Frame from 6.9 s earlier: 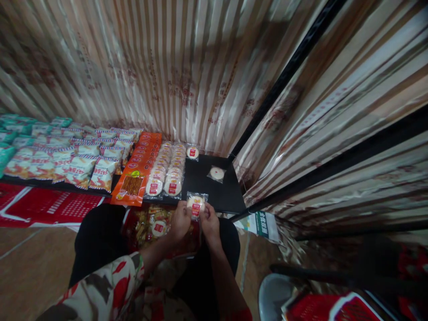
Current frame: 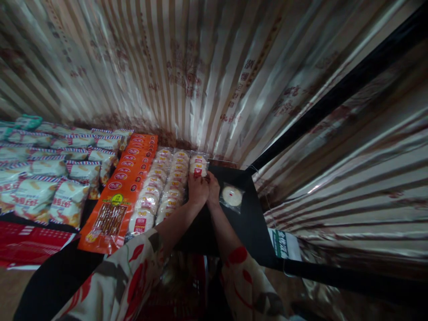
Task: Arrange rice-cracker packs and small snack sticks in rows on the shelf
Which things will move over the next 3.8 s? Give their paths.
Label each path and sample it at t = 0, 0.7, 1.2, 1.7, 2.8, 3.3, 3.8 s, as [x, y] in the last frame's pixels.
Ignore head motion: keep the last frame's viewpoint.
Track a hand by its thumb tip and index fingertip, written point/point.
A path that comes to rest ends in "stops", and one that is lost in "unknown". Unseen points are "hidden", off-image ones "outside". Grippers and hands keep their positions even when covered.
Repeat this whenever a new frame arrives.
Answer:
left hand: [208, 180]/[213, 173] [216, 189]/[221, 180] [218, 215]/[221, 205] [190, 257]/[199, 250] unknown
right hand: [203, 180]/[205, 172] [205, 189]/[205, 182] unknown

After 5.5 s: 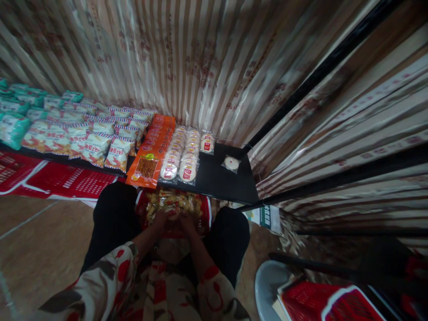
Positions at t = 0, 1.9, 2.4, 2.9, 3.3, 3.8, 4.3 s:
round rice-cracker pack with red label: hidden hidden [187, 213] [198, 207] [203, 199] [206, 195] [208, 189]

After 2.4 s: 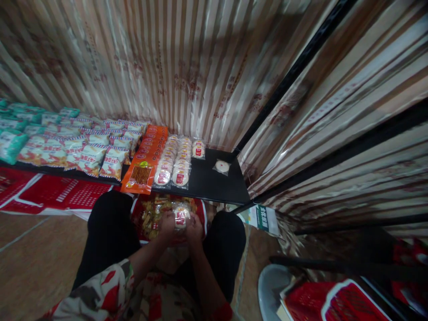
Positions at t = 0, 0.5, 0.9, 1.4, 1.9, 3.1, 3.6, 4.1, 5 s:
round rice-cracker pack with red label: [181, 217] [192, 209] [196, 201] [199, 197] [200, 192] [203, 178] [203, 173] [202, 169] [201, 162]
right hand: [188, 217]/[187, 213] [199, 210]/[199, 205] [205, 202]/[205, 200] [207, 197]/[207, 197] [209, 193]/[208, 193] [211, 182]/[210, 181] [210, 178]/[210, 175] [209, 174]/[207, 173] [208, 168]/[206, 167]

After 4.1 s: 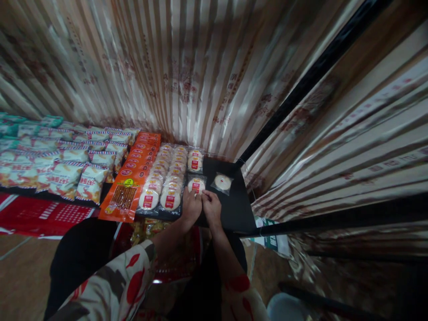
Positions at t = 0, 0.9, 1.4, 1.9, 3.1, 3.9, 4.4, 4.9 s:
round rice-cracker pack with red label: [196, 187] [196, 179] [195, 173] [195, 172] stops
left hand: [197, 195]/[197, 192] [197, 186]/[200, 185] [197, 181]/[201, 179] [200, 183]/[201, 175] [195, 183]/[198, 178] [200, 180]/[202, 174] unknown
right hand: [204, 195]/[201, 192] [203, 188]/[201, 185] [200, 182]/[200, 180] [199, 181]/[199, 178] [198, 181]/[199, 175] stops

